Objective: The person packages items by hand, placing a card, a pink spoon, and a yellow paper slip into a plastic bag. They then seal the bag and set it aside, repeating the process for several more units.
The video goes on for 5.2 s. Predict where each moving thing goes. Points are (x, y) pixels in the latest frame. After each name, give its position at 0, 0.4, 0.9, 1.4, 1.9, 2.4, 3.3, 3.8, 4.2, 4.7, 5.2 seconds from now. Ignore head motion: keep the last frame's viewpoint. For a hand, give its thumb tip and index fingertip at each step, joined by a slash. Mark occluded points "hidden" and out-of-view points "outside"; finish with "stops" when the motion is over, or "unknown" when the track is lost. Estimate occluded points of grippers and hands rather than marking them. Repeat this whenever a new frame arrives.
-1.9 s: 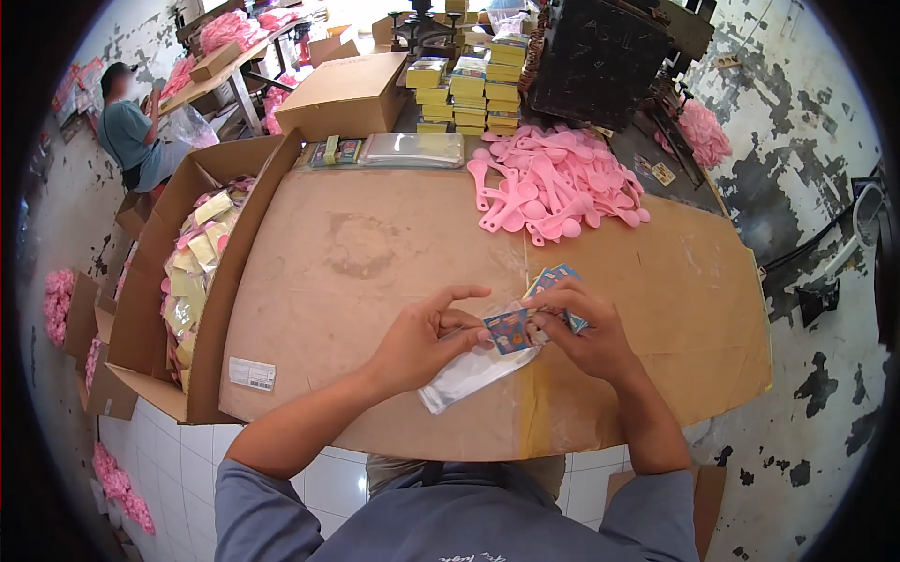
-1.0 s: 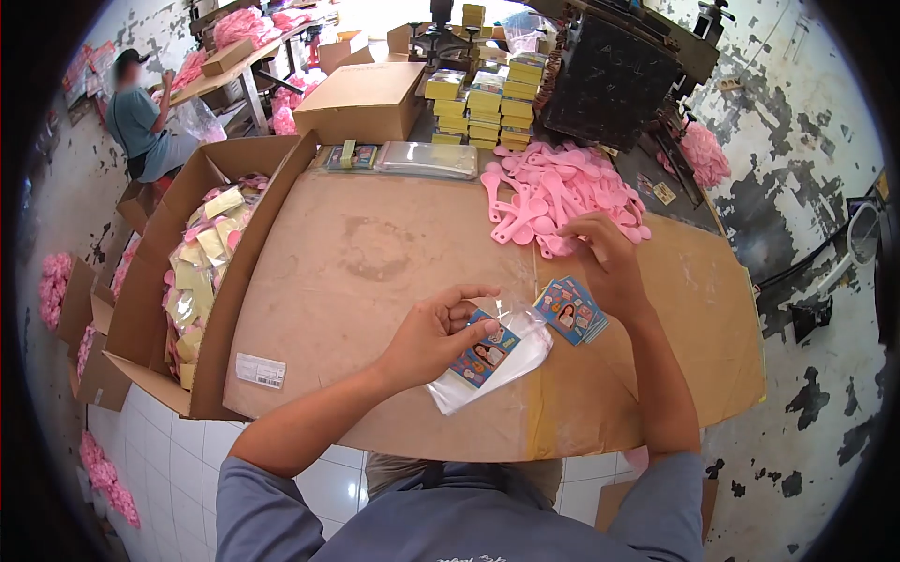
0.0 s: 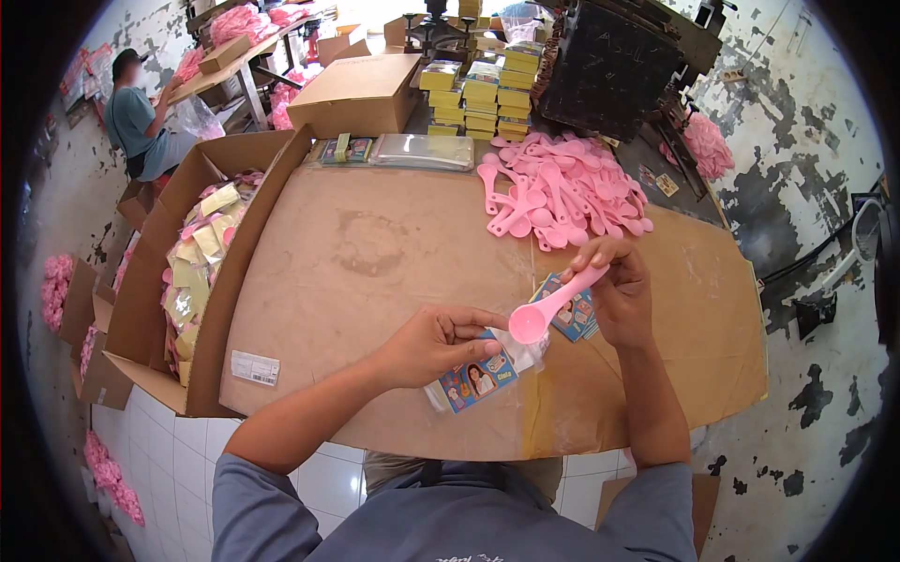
blue picture card with yellow back: (475, 377) (475, 380) (464, 387) (476, 388) (490, 388) (486, 386) (493, 363) (501, 353) (510, 353) (508, 355) (505, 328)
clear plastic bag: (477, 372) (480, 372) (479, 368) (499, 342) (490, 375) (488, 374) (494, 356) (501, 348) (510, 347) (508, 352) (505, 328)
pink plastic spoon: (554, 301) (541, 313) (466, 366) (534, 344) hidden hidden hidden hidden hidden hidden hidden
left hand: (498, 349)/(510, 326) (495, 347)/(505, 334) (488, 336)/(506, 330) (499, 368)/(520, 310) (496, 348)/(506, 304) (497, 350)/(510, 311) (490, 323)/(493, 297) (484, 318)/(493, 307) (485, 327)/(500, 317) (486, 327)/(499, 314) (486, 323)/(491, 300)
right hand: (587, 272)/(596, 264) (570, 287)/(577, 283) (517, 320)/(505, 302) (543, 323)/(544, 312) (515, 324)/(514, 305) (625, 258)/(626, 256) (515, 341)/(513, 320) (532, 319)/(524, 312) (543, 327)/(529, 317) (535, 332)/(525, 310) (529, 334)/(524, 285)

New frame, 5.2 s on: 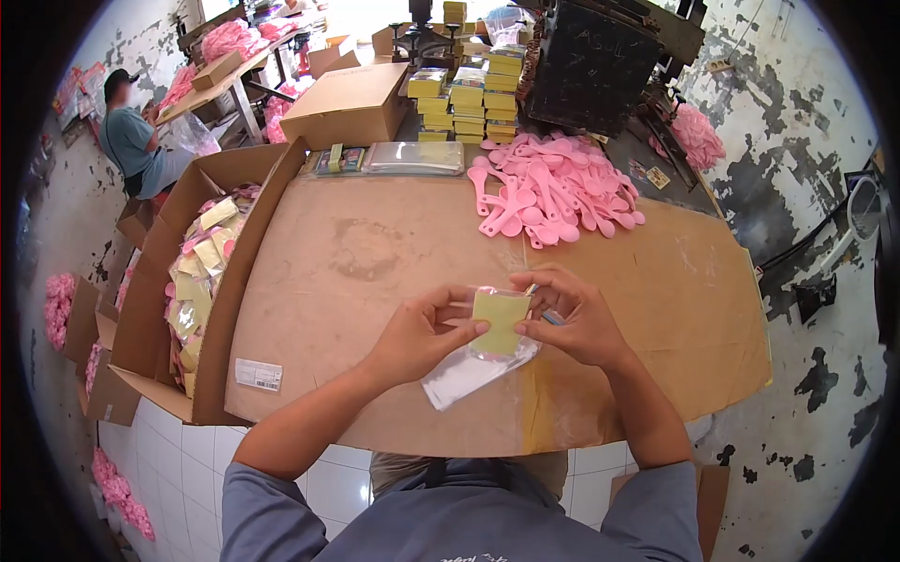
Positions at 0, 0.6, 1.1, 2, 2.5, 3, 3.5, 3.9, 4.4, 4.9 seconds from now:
blue picture card with yellow back: (498, 323) (436, 306) (487, 327) hidden hidden hidden hidden hidden hidden hidden
clear plastic bag: (498, 323) (440, 311) (488, 324) hidden hidden hidden hidden hidden hidden hidden
blue picture card with yellow back: (563, 273) (563, 273) (563, 273) (563, 273) (565, 288) (557, 267) (525, 287) (534, 293) (488, 319) (460, 333)
clear plastic bag: hidden (483, 358) (483, 358) (483, 358) (490, 348) (476, 305) (474, 328) (485, 332) (481, 331) (460, 335)
left hand: (479, 319)/(483, 297) (441, 295)/(477, 277) (469, 307)/(476, 290) (457, 286)/(456, 265) (479, 318)/(474, 311) (477, 309)/(473, 284) (481, 321)/(478, 286) (488, 326)/(487, 288) (484, 327)/(485, 290) (479, 319)/(478, 276)
right hand: (522, 328)/(514, 281) (536, 304)/(528, 288) (518, 313)/(513, 304) (702, 259)/(702, 248) (578, 300)/(588, 281) (576, 280)/(570, 259) (553, 300)/(532, 282) (554, 301)/(533, 284) (518, 317)/(515, 311) (538, 238)/(532, 215)

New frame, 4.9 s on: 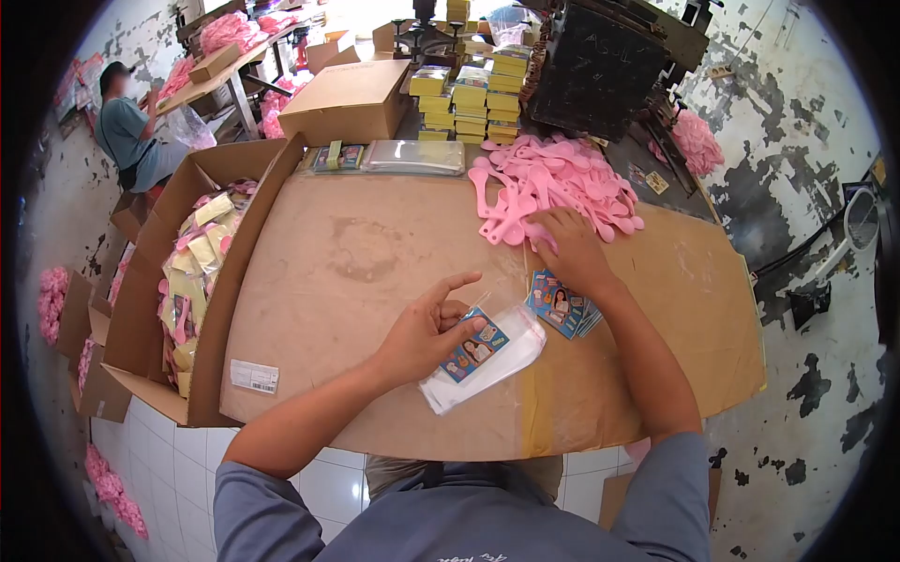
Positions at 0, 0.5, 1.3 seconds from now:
blue picture card with yellow back: (471, 344) (464, 341) (450, 363)
clear plastic bag: (470, 346) (464, 341) (456, 359)
pink plastic spoon: (540, 236) (526, 259) (488, 304)
left hand: (481, 324)/(480, 281) (478, 317)/(483, 299) (476, 312)/(483, 296)
right hand: (539, 242)/(534, 218) (530, 251)/(523, 243) (508, 285)/(507, 255)

